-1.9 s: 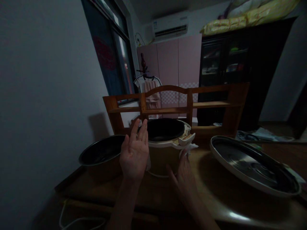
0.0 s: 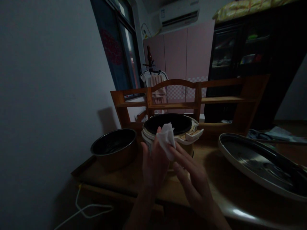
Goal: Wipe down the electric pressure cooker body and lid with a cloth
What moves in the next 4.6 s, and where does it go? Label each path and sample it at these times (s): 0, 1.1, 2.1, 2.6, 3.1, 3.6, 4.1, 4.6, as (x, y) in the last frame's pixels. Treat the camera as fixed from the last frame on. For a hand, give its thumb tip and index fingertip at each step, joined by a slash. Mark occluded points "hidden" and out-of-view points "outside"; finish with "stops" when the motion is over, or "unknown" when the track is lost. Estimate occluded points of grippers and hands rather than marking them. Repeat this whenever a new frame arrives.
white wiping cloth: (166, 139) (164, 136) (163, 147) (190, 159) (197, 167) (200, 164) (192, 173) (190, 176)
right hand: (175, 168)/(169, 148) (173, 160)/(165, 146) (168, 159)/(162, 164) (200, 162)/(199, 157) (205, 175)/(203, 168) (205, 179)/(202, 169) (218, 180)/(198, 176) (212, 180)/(199, 175)

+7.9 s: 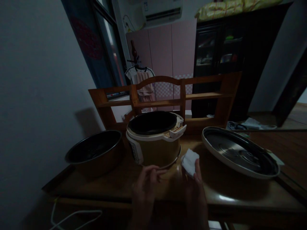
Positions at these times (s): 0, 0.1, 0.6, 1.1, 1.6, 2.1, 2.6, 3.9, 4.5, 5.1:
white wiping cloth: (190, 162) (193, 158) (171, 147) (170, 147) (180, 139) (172, 145) (175, 144) (177, 150) (177, 151) (168, 146)
left hand: (154, 170)/(156, 168) (132, 158)/(138, 156) (134, 129)/(143, 129) (133, 126)/(143, 131) (133, 126)/(144, 131) (133, 127)/(144, 132) stops
right hand: (196, 171)/(199, 160) (196, 168)/(201, 158) (162, 158)/(175, 143) (153, 155)/(174, 143) (168, 145)/(180, 136) (157, 151)/(175, 141) (164, 151)/(178, 141) (162, 156)/(179, 148) (159, 157)/(179, 149) (148, 154)/(170, 142)

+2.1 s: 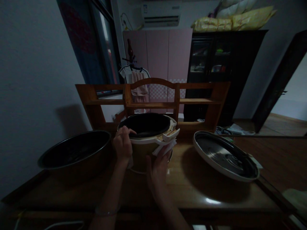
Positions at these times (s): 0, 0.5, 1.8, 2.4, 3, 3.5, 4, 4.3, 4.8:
white wiping cloth: (165, 149) (167, 148) (169, 154) (169, 155) (161, 149) (139, 154) (139, 166) (151, 165) (167, 152)
right hand: (148, 155)/(168, 145) (156, 154)/(170, 145) (153, 159)/(171, 151) (150, 161)/(171, 152) (138, 158)/(163, 146) (127, 176)/(136, 152) (144, 187)/(139, 166) (154, 186)/(150, 164) (159, 170)/(168, 150)

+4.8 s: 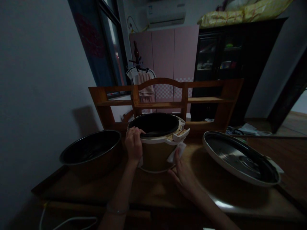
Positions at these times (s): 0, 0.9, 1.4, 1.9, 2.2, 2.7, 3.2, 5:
white wiping cloth: (177, 152) (177, 159) (176, 158) (177, 158) (176, 159) (175, 160) (184, 142) (185, 141)
right hand: (169, 169)/(178, 150) (164, 166)/(177, 158) (163, 167)/(177, 157) (163, 167)/(176, 157) (163, 168)/(177, 158) (162, 169)/(176, 158) (174, 150)/(184, 140) (188, 143)/(180, 136)

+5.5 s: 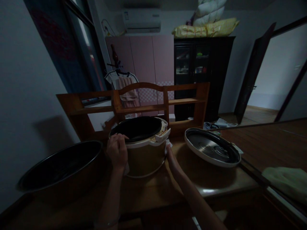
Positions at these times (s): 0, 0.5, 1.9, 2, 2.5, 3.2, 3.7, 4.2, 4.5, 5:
white wiping cloth: (168, 146) (167, 148) (166, 152) (166, 152) (166, 153) (165, 143) (168, 144) (166, 151) (165, 151) (167, 141)
right hand: (169, 143)/(162, 139) (165, 153)/(167, 145) (159, 168)/(166, 149) (159, 168)/(166, 149) (160, 169)/(166, 150) (160, 160)/(164, 142) (163, 157)/(166, 140) (157, 172)/(166, 150) (156, 173)/(165, 150) (165, 143)/(167, 133)

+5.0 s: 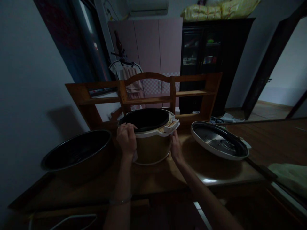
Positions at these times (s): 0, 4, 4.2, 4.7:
white wiping cloth: (174, 132) (175, 130) (176, 121) (176, 130)
right hand: (172, 135)/(174, 125) (171, 141)/(172, 129) (171, 134)/(171, 123) (177, 132)/(169, 131)

